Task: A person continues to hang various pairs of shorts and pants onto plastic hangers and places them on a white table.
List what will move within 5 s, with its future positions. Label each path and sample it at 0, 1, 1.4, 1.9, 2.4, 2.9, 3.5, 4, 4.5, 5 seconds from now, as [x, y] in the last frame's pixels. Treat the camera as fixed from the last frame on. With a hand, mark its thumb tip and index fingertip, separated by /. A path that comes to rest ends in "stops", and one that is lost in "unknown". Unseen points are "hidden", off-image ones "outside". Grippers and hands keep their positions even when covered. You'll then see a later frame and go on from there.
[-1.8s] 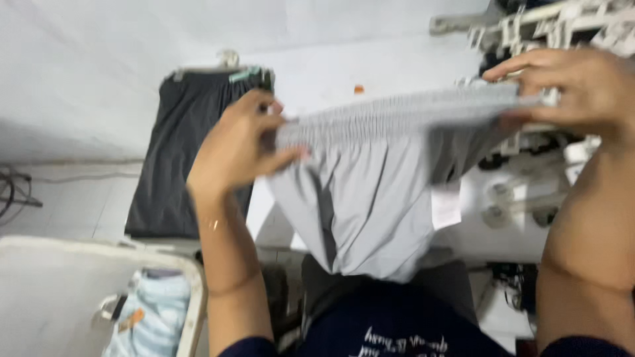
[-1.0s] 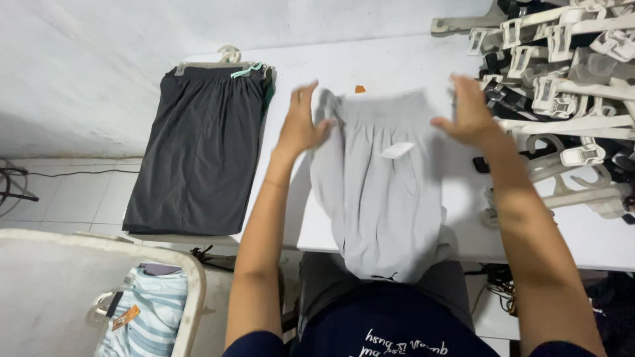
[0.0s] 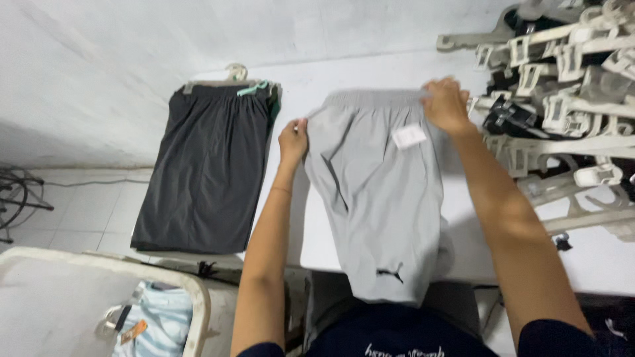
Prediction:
light gray Puma shorts: [377, 188] [378, 167] [379, 167] [394, 180] [392, 200] [385, 194] [388, 193] [380, 190] stops
left hand: [301, 119]/[301, 121] [328, 181]/[327, 188] [369, 254]/[343, 207] [335, 196]/[336, 193] [296, 282]/[345, 245] [339, 185]/[335, 181] [355, 121]/[354, 112] [331, 95]/[333, 96] [322, 132]/[298, 122] [322, 110]/[316, 89]
right hand: [422, 101]/[425, 91] [441, 189]/[431, 175] [405, 225]/[422, 210] [483, 165]/[488, 162] [502, 292]/[502, 290] [437, 130]/[443, 134] [418, 114]/[410, 102] [413, 126]/[410, 114] [448, 120]/[475, 100] [432, 108]/[461, 65]

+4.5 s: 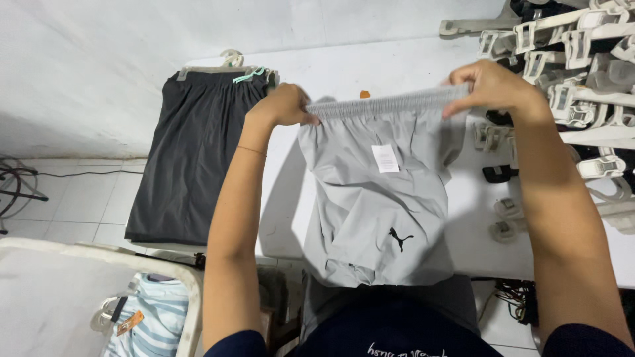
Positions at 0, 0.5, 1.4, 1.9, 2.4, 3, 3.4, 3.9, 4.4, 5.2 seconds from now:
light gray Puma shorts: [379, 188] [378, 188] [376, 188] [373, 199] [370, 203] [377, 197] [377, 194] [382, 191] [379, 194] [375, 186]
left hand: [319, 125]/[294, 115] [319, 102]/[313, 81] [335, 165]/[350, 169] [315, 175]/[318, 174] [309, 196]/[295, 196] [332, 111]/[322, 115] [321, 99]/[322, 100] [328, 103]/[324, 105] [341, 112]/[323, 123] [298, 184]/[306, 193]
right hand: [447, 114]/[475, 94] [431, 102]/[461, 57] [388, 190]/[386, 188] [464, 236]/[482, 228] [463, 143]/[473, 146] [427, 90]/[447, 79] [432, 94]/[439, 86] [438, 91]/[444, 85] [427, 106]/[450, 90] [331, 232]/[330, 230]

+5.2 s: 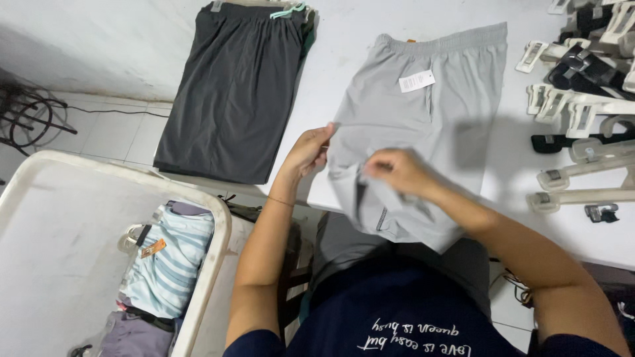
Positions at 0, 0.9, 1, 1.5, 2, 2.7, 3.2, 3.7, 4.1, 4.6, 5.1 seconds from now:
light gray Puma shorts: [417, 134] [416, 131] [416, 128] [420, 133] [422, 137] [420, 130] [424, 135] [417, 140] [414, 140] [412, 143] [403, 142]
left hand: [333, 125]/[339, 137] [343, 157]/[349, 153] [338, 157]/[345, 153] [338, 176]/[330, 186] [362, 163]/[349, 178] [356, 157]/[345, 161] [341, 162]/[330, 164] [342, 149]/[338, 150] [334, 146]/[332, 150] [344, 150]/[338, 150] [331, 133]/[316, 134]
right hand: [365, 174]/[364, 173] [365, 236]/[356, 182] [390, 196]/[379, 173] [519, 267]/[491, 238] [474, 196]/[485, 202] [459, 176]/[470, 186] [482, 213]/[495, 195] [359, 126]/[351, 122] [381, 70]/[370, 69] [358, 59]/[363, 64] [368, 37]/[379, 21]

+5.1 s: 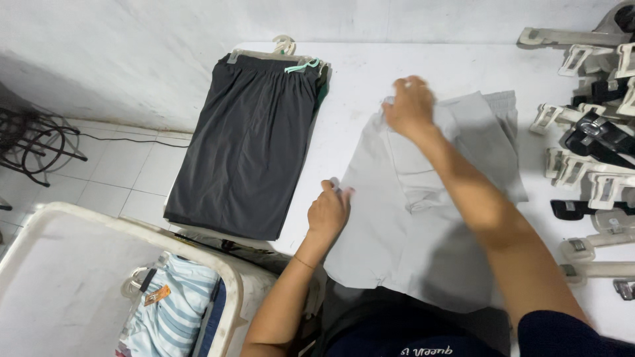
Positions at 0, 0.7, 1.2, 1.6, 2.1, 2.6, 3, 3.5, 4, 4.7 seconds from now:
light gray Puma shorts: [422, 203] [428, 203] [428, 203] [434, 203] [421, 210] [406, 202] [407, 204] [422, 205] [425, 217] [417, 233]
left hand: [347, 191]/[332, 190] [352, 189]/[355, 195] [369, 220]/[358, 213] [365, 202]/[350, 179] [363, 235]/[345, 228] [315, 218]/[309, 213] [401, 199]/[390, 189] [396, 105]/[375, 103] [390, 137]/[390, 124] [383, 189]/[379, 184]
right hand: [386, 101]/[396, 86] [427, 124]/[434, 113] [479, 257]/[449, 174] [494, 243]/[507, 237] [430, 145]/[424, 129] [369, 116]/[371, 104] [483, 102]/[523, 95] [487, 91]/[514, 84] [520, 142]/[520, 110] [497, 211]/[501, 201]

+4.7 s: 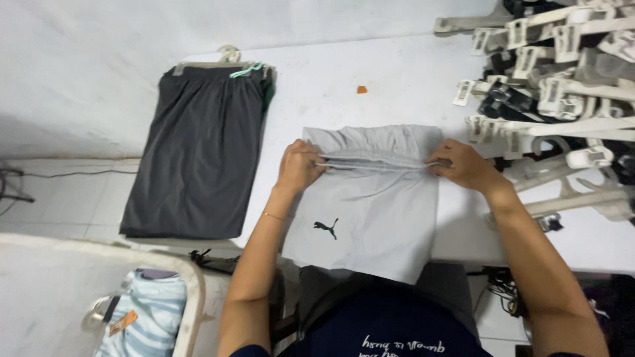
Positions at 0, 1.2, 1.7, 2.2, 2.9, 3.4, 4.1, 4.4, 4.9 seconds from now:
translucent plastic clip hanger: [566, 203] [566, 205] [582, 203] [574, 205] [586, 206] [572, 178] [590, 161] [589, 170] [570, 181]
left hand: [329, 166]/[324, 162] [466, 211]/[470, 201] [511, 233]/[502, 204] [520, 226]/[516, 227] [482, 223]/[479, 226] [483, 208]/[481, 227] [531, 216]/[519, 184] [528, 213]/[514, 194] [477, 209]/[464, 201]
right hand: [428, 170]/[431, 163] [623, 191]/[614, 187] outside outside/[626, 186] outside outside outside outside outside

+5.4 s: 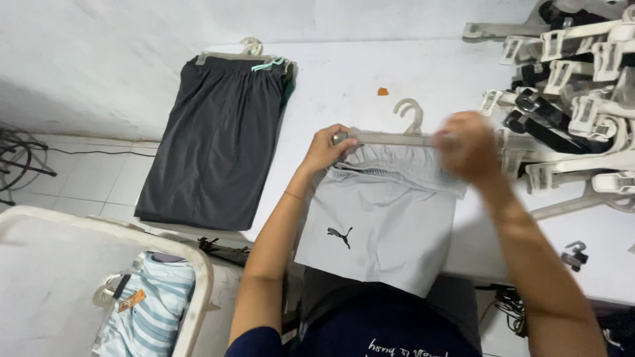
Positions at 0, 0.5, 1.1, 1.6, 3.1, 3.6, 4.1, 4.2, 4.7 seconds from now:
translucent plastic clip hanger: [409, 139] [411, 150] [412, 158] [410, 153] [416, 146] [415, 147] [405, 159] stops
small metal spring clip: [338, 138] [346, 142] [348, 141] [342, 146] [356, 120] [357, 123] [357, 123] [357, 123] hidden
small translucent plastic clip piece: hidden hidden hidden [335, 148] [344, 134] [339, 125] stops
left hand: [357, 144]/[353, 136] [347, 149]/[351, 134] [346, 147]/[352, 136] [348, 157]/[341, 143] [347, 143]/[340, 131] [341, 177]/[342, 161] [338, 170]/[328, 155] [339, 169]/[332, 152] [337, 159]/[337, 151]
right hand: [436, 132]/[445, 144] [347, 147]/[360, 145] [348, 144]/[359, 147] [346, 146]/[350, 142] [353, 140]/[355, 133] [350, 140]/[350, 136] [337, 171]/[339, 155] [344, 168]/[341, 152] [342, 126]/[344, 127]

